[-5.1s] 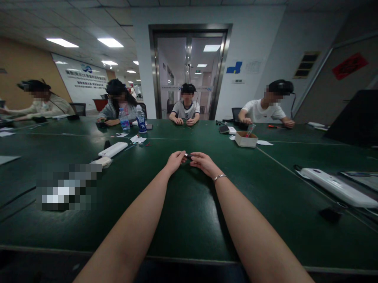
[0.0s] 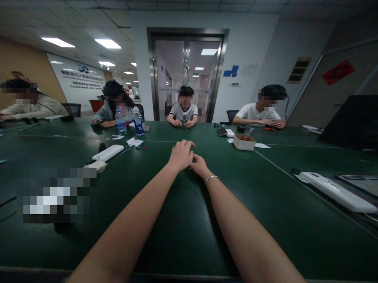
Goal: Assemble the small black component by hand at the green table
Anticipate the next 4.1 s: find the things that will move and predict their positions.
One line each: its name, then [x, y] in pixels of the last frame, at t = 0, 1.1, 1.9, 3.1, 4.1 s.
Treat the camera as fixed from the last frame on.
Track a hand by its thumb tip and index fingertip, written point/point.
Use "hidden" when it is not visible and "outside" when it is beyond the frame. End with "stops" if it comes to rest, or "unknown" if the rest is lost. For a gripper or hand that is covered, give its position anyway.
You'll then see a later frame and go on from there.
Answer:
left hand: [193, 153]/[195, 148] [183, 157]/[185, 155] [184, 154]/[184, 160] [185, 157]/[184, 157] [186, 158]/[186, 155]

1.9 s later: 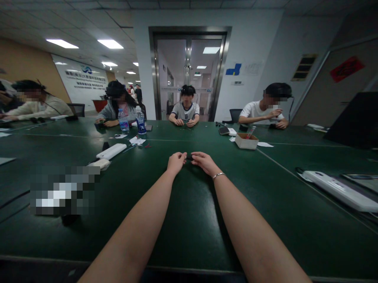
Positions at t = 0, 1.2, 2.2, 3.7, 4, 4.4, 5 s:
left hand: [186, 153]/[186, 158] [187, 156]/[187, 156] [188, 157]/[188, 154] stops

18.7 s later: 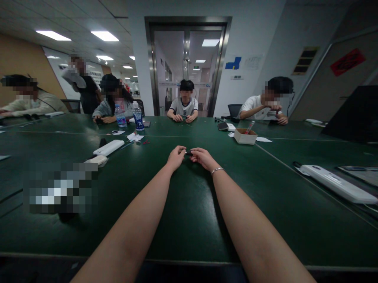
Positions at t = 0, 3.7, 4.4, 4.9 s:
left hand: [184, 151]/[186, 149] [200, 144]/[201, 147] [187, 153]/[188, 151] [188, 154]/[187, 152]

